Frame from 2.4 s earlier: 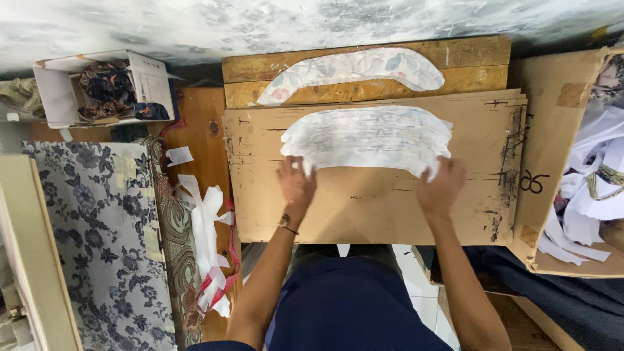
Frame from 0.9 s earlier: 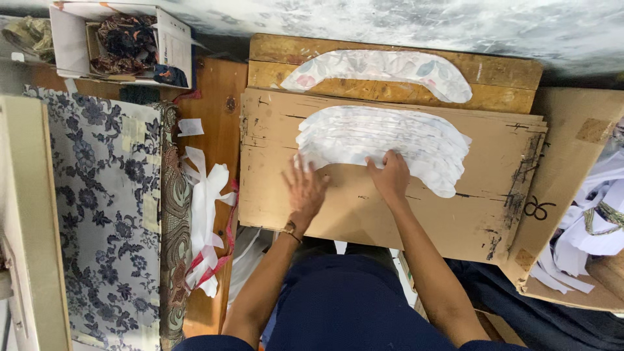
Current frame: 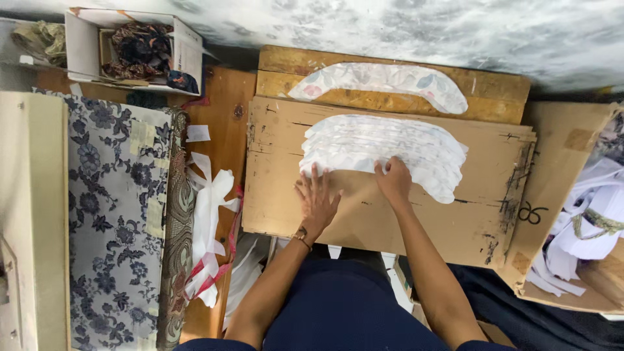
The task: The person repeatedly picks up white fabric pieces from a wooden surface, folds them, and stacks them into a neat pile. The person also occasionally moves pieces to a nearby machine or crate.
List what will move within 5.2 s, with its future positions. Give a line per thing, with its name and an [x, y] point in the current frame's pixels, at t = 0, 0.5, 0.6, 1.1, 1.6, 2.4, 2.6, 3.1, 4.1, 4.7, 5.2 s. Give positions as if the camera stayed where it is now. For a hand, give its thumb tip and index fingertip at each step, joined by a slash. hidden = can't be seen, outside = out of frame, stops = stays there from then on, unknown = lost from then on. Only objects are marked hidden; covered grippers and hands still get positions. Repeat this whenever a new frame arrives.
curved floral fabric piece: [380, 76] [380, 76] [380, 76] [383, 72] [387, 60] [423, 58] [511, 54] [408, 147] [402, 184] stops
left hand: [342, 192]/[326, 168] [326, 196]/[313, 180] [321, 190]/[308, 176] [289, 187]/[276, 175] [314, 105]/[304, 93] [417, 63]/[426, 39] [504, 56]/[502, 43] [394, 110]/[383, 117] [334, 180]/[329, 172] [342, 182]/[335, 178] [337, 186]/[330, 183]
right hand: [377, 163]/[389, 172] [364, 132]/[371, 128] [346, 109]/[349, 103] [332, 86]/[333, 76] [347, 72]/[345, 70] [403, 94]/[407, 53] [446, 121]/[453, 68] [420, 203]/[417, 200] [456, 203]/[454, 193] [455, 203]/[458, 194] [464, 220]/[472, 206]

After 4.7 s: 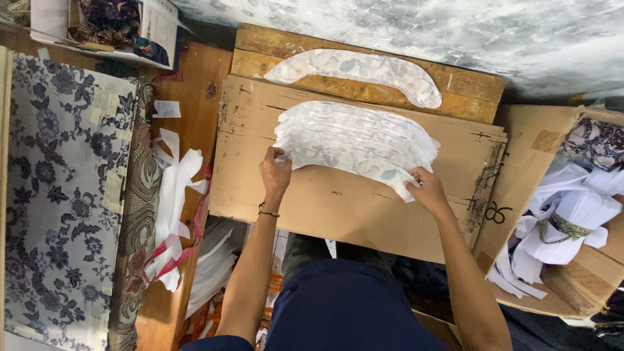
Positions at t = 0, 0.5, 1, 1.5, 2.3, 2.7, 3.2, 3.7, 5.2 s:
curved floral fabric piece: [349, 161] [351, 160] [361, 156] [366, 159] [366, 159] [366, 159] [366, 159] [366, 159] hidden
white interfacing strip: hidden hidden hidden hidden [156, 202] [158, 195] [232, 208] [314, 179] [363, 156]
left hand: [289, 157]/[281, 152] [284, 161]/[276, 157] [334, 179]/[325, 162] [338, 184]/[325, 156] [172, 198]/[161, 196] [183, 207]/[180, 207] [246, 227]/[247, 222] [265, 197]/[257, 203] [310, 148]/[307, 149]
right hand: [404, 183]/[408, 174] [412, 200]/[420, 186] [383, 172]/[385, 170] [403, 172]/[407, 171] [269, 187]/[268, 181] [189, 199]/[196, 199] [244, 165]/[237, 164] [367, 162]/[368, 160] [417, 179]/[419, 173]

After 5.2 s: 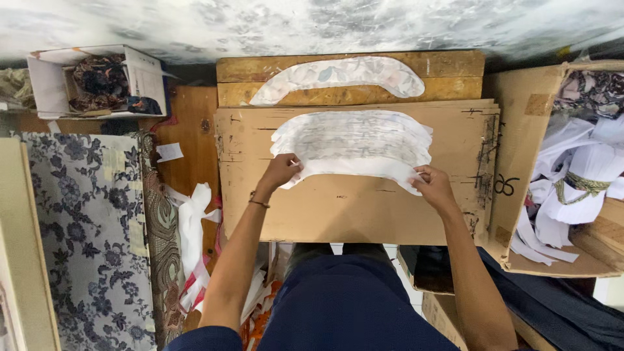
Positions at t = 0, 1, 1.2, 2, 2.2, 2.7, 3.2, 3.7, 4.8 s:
white interfacing strip: [351, 167] [355, 168] [352, 166] [350, 161] [348, 160] [349, 155] [359, 149] stops
curved floral fabric piece: [337, 72] [337, 72] [337, 72] [337, 72] [337, 72] [337, 72] [337, 72] [337, 72] [380, 52]
left hand: [302, 166]/[300, 167] [304, 169]/[297, 163] [292, 173]/[286, 166] [283, 168]/[282, 175] [281, 170]/[271, 178] [300, 177]/[287, 163] [310, 184]/[297, 164] [295, 171]/[285, 159] [285, 91]/[271, 81]
right hand: [410, 180]/[412, 173] [413, 178]/[417, 175] [414, 179]/[419, 176] [415, 179]/[424, 179] [415, 179]/[424, 180] [408, 176]/[418, 175] [414, 179]/[424, 178] [343, 104]/[345, 95] [315, 58]/[313, 55]

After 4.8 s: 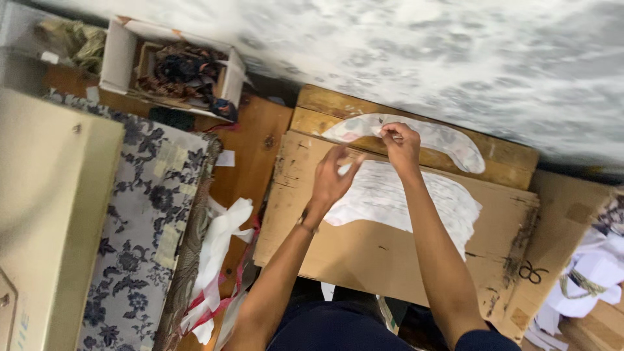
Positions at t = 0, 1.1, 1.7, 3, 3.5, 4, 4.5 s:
curved floral fabric piece: [419, 133] [478, 266] [436, 257] [417, 220] [417, 219] [406, 215] [400, 207]
left hand: [361, 160]/[346, 145] [584, 283]/[565, 276] [427, 246]/[419, 243] [358, 204]/[354, 205] [357, 202]/[353, 203] [347, 208]/[340, 203] [300, 226]/[285, 226]
right hand: [383, 131]/[383, 128] [465, 270]/[440, 235] [450, 287]/[442, 278] [471, 243]/[469, 239] [469, 244]/[469, 238] [461, 250]/[468, 246] [458, 233]/[470, 231]

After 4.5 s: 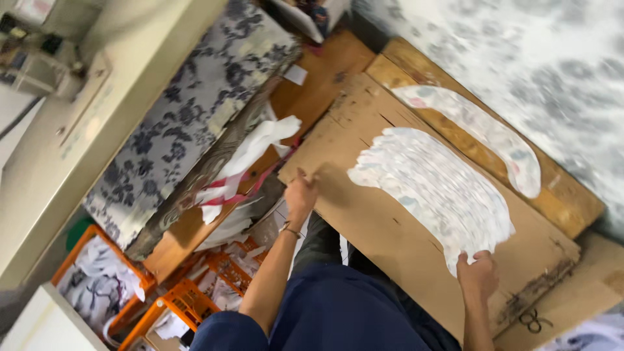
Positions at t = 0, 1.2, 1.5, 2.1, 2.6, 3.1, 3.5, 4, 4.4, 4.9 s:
white interfacing strip: hidden [249, 162] [273, 153] [337, 172] [362, 225] [412, 243] [453, 265] [461, 253] [448, 239] [450, 229]
left hand: [316, 177]/[304, 173] [241, 184]/[237, 184] [268, 178]/[265, 176] [321, 155]/[332, 161] [334, 176]/[330, 162] [407, 233]/[411, 229] [449, 255]/[445, 253] [432, 227]/[421, 223] [410, 220]/[398, 215] [415, 200]/[408, 195]
right hand: [462, 253]/[475, 257] [275, 155]/[272, 150] [289, 118]/[285, 119] [348, 198]/[350, 199] [366, 233]/[372, 233] [421, 239]/[424, 244] [457, 263]/[461, 274] [478, 283]/[476, 283] [482, 269]/[479, 270] [482, 264]/[481, 267]

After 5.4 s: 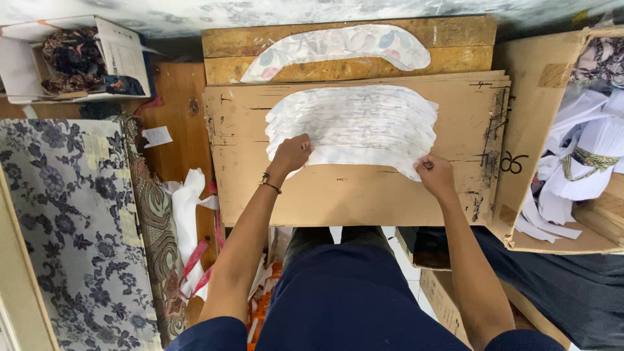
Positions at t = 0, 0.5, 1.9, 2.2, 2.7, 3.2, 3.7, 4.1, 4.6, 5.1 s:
white interfacing strip: [359, 156] [357, 154] [351, 144] stops
curved floral fabric piece: [336, 42] [336, 42] [336, 42] [304, 21] [299, 28] [264, 13] [274, 18] hidden outside [412, 229]
left hand: [312, 148]/[307, 150] [295, 160]/[288, 155] [267, 157]/[260, 159] [259, 160]/[253, 162] [258, 148]/[253, 152] [285, 53]/[276, 53] [334, 51]/[336, 39] [397, 158]/[390, 159] [385, 220]/[397, 200] [279, 168]/[283, 175]
right hand: [415, 165]/[419, 164] [422, 164]/[428, 165] [351, 94]/[354, 88] [299, 58]/[300, 50] [308, 61]/[307, 60] [306, 49]/[303, 43] [349, 59]/[350, 17] [402, 175]/[392, 142] [392, 213]/[371, 180] [412, 216]/[399, 208]

